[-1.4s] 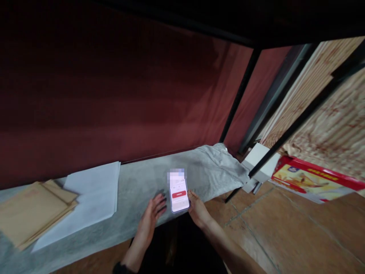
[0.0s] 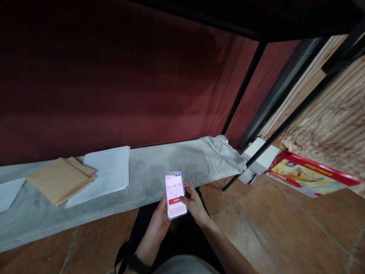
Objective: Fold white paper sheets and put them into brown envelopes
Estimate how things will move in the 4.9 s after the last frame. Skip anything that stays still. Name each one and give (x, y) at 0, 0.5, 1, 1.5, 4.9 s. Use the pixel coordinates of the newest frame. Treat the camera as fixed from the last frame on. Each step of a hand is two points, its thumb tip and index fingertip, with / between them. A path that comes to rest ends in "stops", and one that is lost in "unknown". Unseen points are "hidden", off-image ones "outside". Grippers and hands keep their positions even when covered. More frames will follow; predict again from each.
smartphone: (176, 196) (175, 198) (176, 197) (179, 192) (212, 157)
right hand: (180, 199)/(181, 186) (182, 197)/(181, 187) (185, 193)/(181, 192) (187, 189)/(183, 190) (194, 173)/(190, 167)

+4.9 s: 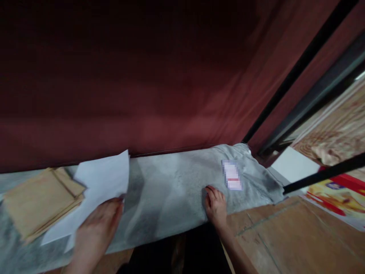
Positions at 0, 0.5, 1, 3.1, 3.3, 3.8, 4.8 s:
white paper sheet: hidden (165, 194) (172, 184) (169, 182) (169, 183) stops
right hand: (208, 198)/(203, 189) (189, 192)/(188, 185) (193, 191)/(189, 185) (179, 171)/(185, 162) (179, 171)/(185, 162) (181, 183)/(186, 173) (197, 195)/(194, 186)

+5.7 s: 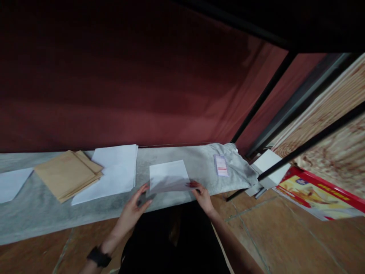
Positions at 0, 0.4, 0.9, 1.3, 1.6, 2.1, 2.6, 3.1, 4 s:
left hand: (150, 200)/(148, 186) (152, 187)/(152, 190) (152, 187)/(150, 182) (167, 182)/(167, 172) (167, 179)/(167, 169) (158, 178)/(153, 170) (168, 183)/(168, 172) (159, 185)/(155, 176) (173, 192)/(172, 180)
right hand: (192, 189)/(189, 188) (189, 180)/(188, 182) (189, 180)/(187, 176) (175, 176)/(173, 170) (168, 174)/(168, 168) (183, 175)/(185, 166) (170, 178)/(171, 170) (184, 178)/(187, 170) (181, 191)/(184, 180)

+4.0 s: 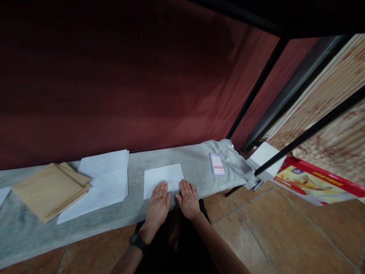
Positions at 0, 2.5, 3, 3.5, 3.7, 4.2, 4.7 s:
left hand: (168, 196)/(167, 184) (153, 184)/(149, 172) (166, 192)/(168, 180) (156, 192)/(150, 182) (162, 189)/(158, 178) (162, 182)/(159, 172) (163, 179)/(161, 170)
right hand: (177, 195)/(179, 183) (174, 185)/(167, 187) (167, 190)/(169, 180) (179, 188)/(184, 177) (178, 184)/(182, 175) (171, 179)/(174, 169) (171, 174)/(173, 167)

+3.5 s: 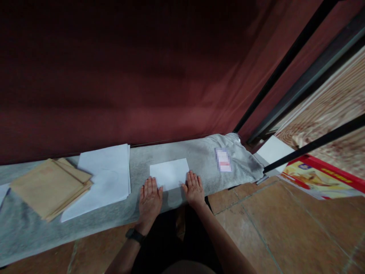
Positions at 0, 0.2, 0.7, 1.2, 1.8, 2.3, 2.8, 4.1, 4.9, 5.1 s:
left hand: (160, 189)/(154, 179) (166, 187)/(162, 175) (166, 179)/(162, 169) (167, 176)/(164, 166) (165, 175)/(160, 165) (160, 178)/(153, 169) (167, 194)/(162, 182) (163, 196)/(162, 185) (160, 177)/(156, 167) (158, 178)/(152, 169)
right hand: (184, 185)/(188, 174) (183, 182)/(186, 171) (175, 176)/(178, 166) (175, 171)/(176, 163) (175, 169)/(179, 160) (184, 169)/(188, 161) (175, 188)/(179, 176) (183, 188)/(184, 179) (177, 171)/(181, 162) (181, 171)/(186, 162)

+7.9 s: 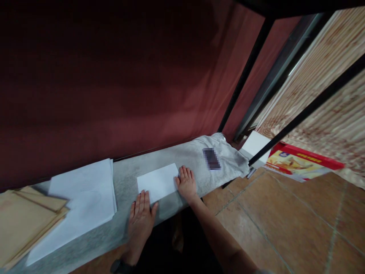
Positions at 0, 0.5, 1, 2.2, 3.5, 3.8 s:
left hand: (155, 206)/(147, 193) (154, 207)/(145, 195) (162, 197)/(156, 182) (167, 203)/(164, 192) (159, 190)/(158, 179) (153, 189)/(149, 179)
right hand: (177, 178)/(180, 169) (179, 181)/(178, 177) (165, 178)/(166, 182) (180, 188)/(179, 179) (160, 183)/(160, 174) (164, 181)/(167, 170)

